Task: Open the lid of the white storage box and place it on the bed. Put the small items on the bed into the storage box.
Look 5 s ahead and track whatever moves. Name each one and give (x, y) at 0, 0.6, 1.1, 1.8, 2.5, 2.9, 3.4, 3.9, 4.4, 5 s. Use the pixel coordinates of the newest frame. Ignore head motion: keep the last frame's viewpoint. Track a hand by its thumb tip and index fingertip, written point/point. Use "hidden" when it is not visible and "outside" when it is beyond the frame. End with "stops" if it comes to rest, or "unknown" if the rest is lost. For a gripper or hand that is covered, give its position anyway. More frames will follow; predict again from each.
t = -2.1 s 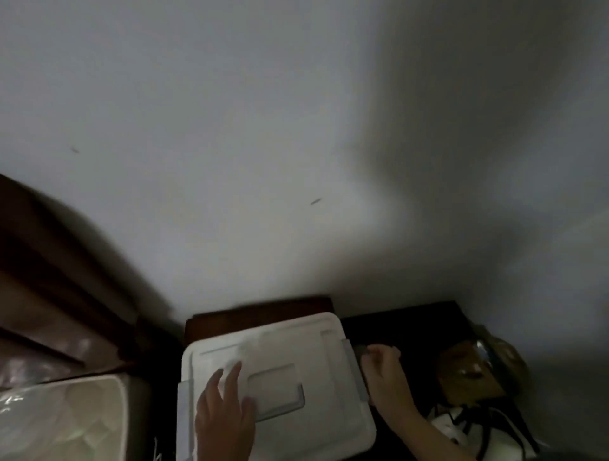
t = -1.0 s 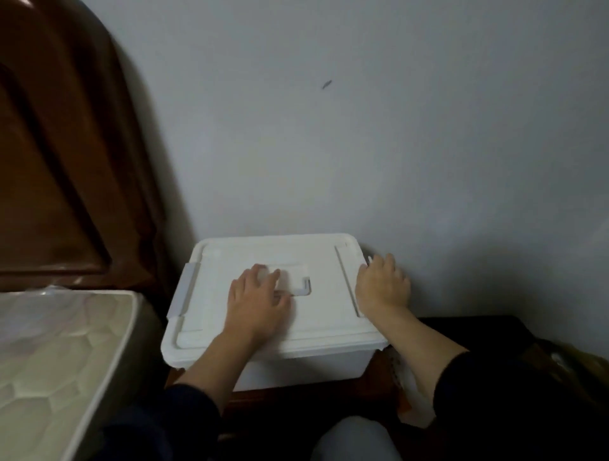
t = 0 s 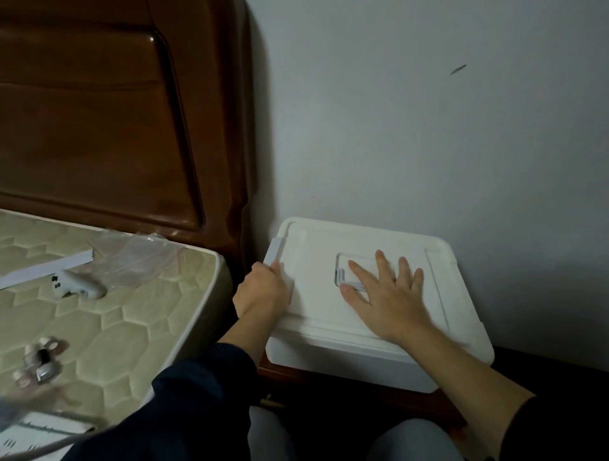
white storage box lid: (367, 282) (367, 282) (367, 280) (364, 278) (260, 190) outside outside outside outside outside
left hand: (274, 260)/(263, 274) (271, 264)/(256, 256) (285, 272)/(265, 274) (309, 277)/(261, 272) (116, 221)/(106, 208) unknown
right hand: (345, 285)/(354, 259) (346, 285)/(354, 258) (418, 279)/(458, 279) (425, 278)/(462, 292) (321, 197)/(361, 192) unknown

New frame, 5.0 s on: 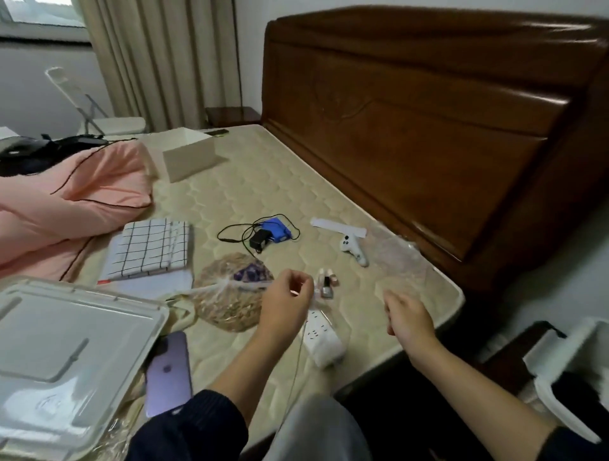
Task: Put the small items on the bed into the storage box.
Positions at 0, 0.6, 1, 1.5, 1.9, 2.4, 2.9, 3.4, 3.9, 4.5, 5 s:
small white-capped nail polish bottle: (331, 278) (331, 278) (370, 293) (374, 304) (378, 298) (577, 286) outside outside outside outside outside
pale white-capped nail polish bottle: (322, 277) (322, 277) (331, 272) (343, 266) (353, 261) (524, 283) outside outside outside outside outside
left hand: (309, 281)/(311, 283) (308, 274)/(313, 256) (338, 268)/(335, 256) (326, 277)/(317, 271) (355, 263)/(348, 264) (532, 291)/(524, 294) outside outside outside outside outside
right hand: (386, 294)/(384, 312) (336, 291)/(330, 273) (371, 296)/(370, 300) (368, 309)/(377, 308) (376, 301)/(375, 294) (565, 292)/(578, 285) outside outside outside outside outside

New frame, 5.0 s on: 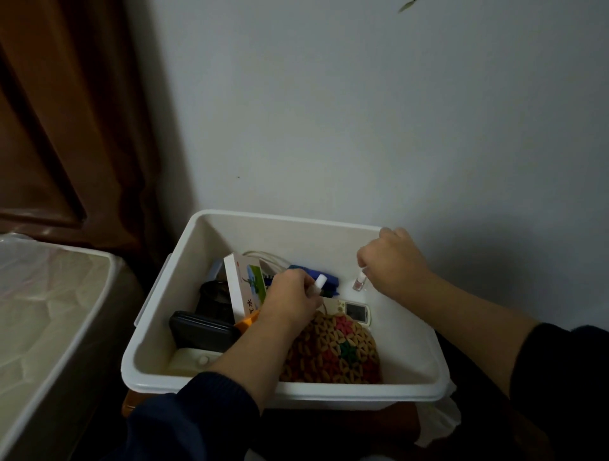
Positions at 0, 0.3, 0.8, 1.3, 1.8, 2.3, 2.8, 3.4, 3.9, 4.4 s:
pale white-capped nail polish bottle: (317, 285) (326, 291) (327, 291) (326, 288) (356, 273) (348, 283) (348, 281) (349, 280) (347, 284) (351, 287)
left hand: (320, 295)/(314, 286) (327, 303)/(324, 294) (326, 301)/(325, 290) (324, 299)/(315, 276) (315, 308)/(326, 291) (315, 309)/(328, 300) (317, 309)/(329, 302) (314, 309)/(327, 304) (316, 310)/(329, 302) (307, 253)/(300, 277)
right hand: (368, 266)/(366, 261) (358, 276)/(363, 270) (359, 281)/(364, 271) (340, 275)/(328, 268) (358, 270)/(353, 260) (357, 281)/(357, 271) (359, 270)/(357, 267) (346, 297)/(346, 281) (344, 281)/(347, 277) (380, 217)/(367, 228)

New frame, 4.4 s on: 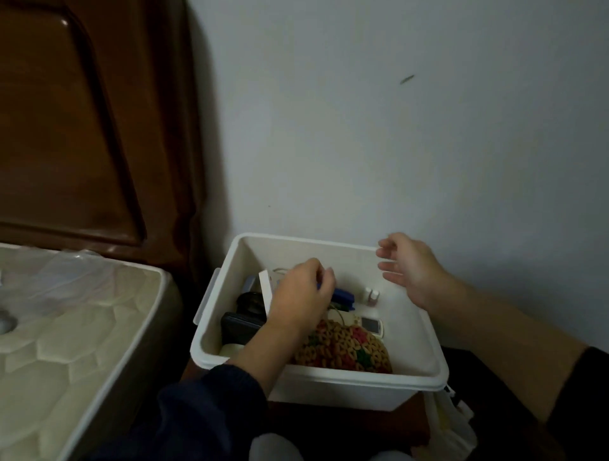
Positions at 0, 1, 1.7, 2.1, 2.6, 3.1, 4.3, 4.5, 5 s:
black-capped nail polish bottle: hidden outside outside (19, 395) (30, 360) (250, 289) (372, 300) stops
pink nail polish bottle with white cap: hidden outside hidden hidden hidden (176, 299) (340, 313) stops
left hand: (329, 268)/(324, 287) outside outside outside outside (173, 303)/(172, 296) (343, 314)/(339, 308) stops
right hand: (388, 241)/(378, 250) outside outside (34, 401)/(33, 398) (47, 370)/(40, 356) (247, 286)/(252, 279) (384, 293)/(382, 291) stops

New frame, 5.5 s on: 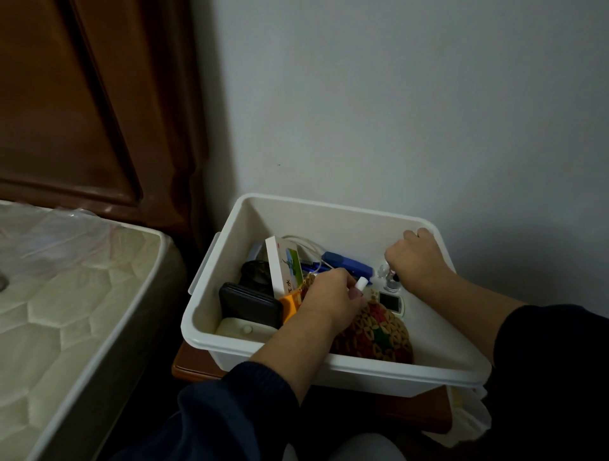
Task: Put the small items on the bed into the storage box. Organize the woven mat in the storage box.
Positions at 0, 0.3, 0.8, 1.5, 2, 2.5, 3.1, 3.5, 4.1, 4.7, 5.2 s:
pink nail polish bottle with white cap: (358, 287) (357, 288) (356, 287) (383, 270) (382, 273) (378, 278) (384, 275) stops
woven flower-pattern mat: (377, 336) (377, 336) (377, 336) (377, 336) (377, 336) (377, 336) (377, 336) (377, 336) (368, 336) (451, 321) (347, 291)
left hand: (362, 290)/(355, 282) (362, 289)/(355, 280) (359, 287)/(354, 280) (351, 287)/(353, 265) (353, 301)/(361, 285) (351, 300)/(361, 283) (350, 300)/(361, 285) (344, 284)/(365, 273) (314, 299)/(331, 286) (368, 287)/(352, 281) (304, 263)/(309, 259)
right hand: (404, 268)/(401, 263) (402, 269)/(402, 262) (397, 270)/(397, 260) (382, 270)/(382, 258) (391, 266)/(388, 264) (386, 277)/(388, 267) (401, 275)/(398, 265) (391, 275)/(390, 261) (371, 349)/(363, 307) (402, 258)/(395, 263) (376, 326)/(374, 301)

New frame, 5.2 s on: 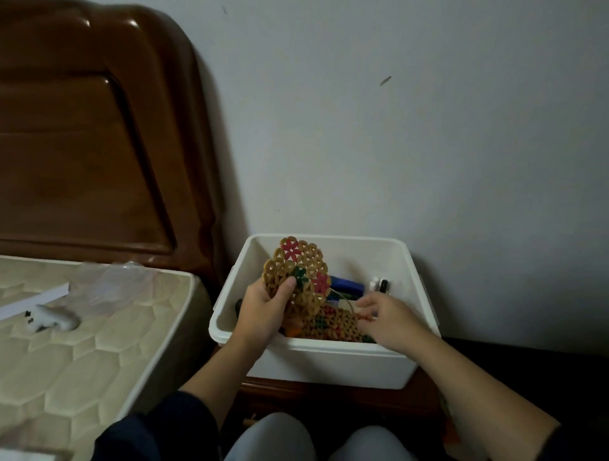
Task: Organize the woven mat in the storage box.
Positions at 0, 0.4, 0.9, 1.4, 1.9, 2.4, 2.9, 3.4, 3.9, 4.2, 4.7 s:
woven flower-pattern mat: (299, 276) (293, 275) (294, 278) (292, 277) (281, 271) (291, 275) (281, 273) (278, 270) (268, 264) stops
woven flower-pattern mat: (325, 324) (323, 326) (324, 325) (322, 322) (337, 286) (340, 285) (307, 284) (310, 276) (297, 272) stops
woven flower-pattern mat: hidden hidden hidden hidden (347, 334) (347, 334) (347, 334) (347, 334) (322, 323) (322, 324) (375, 287)
left hand: (290, 275)/(295, 273) (285, 275)/(291, 272) (288, 276)/(295, 277) (285, 275)/(292, 275) (272, 270)/(271, 255) (269, 263)/(286, 260) (283, 261)/(299, 260) (299, 269)/(301, 264) (286, 265)/(288, 261) stops
right hand: (359, 325)/(355, 305) (339, 341)/(348, 316) (339, 346)/(343, 317) (353, 334)/(349, 322) (363, 276)/(357, 265) (357, 266)/(354, 258) (329, 261)/(333, 254) (348, 250)/(342, 255) (313, 343)/(323, 335) (334, 336)/(344, 335) (390, 281)/(389, 279)

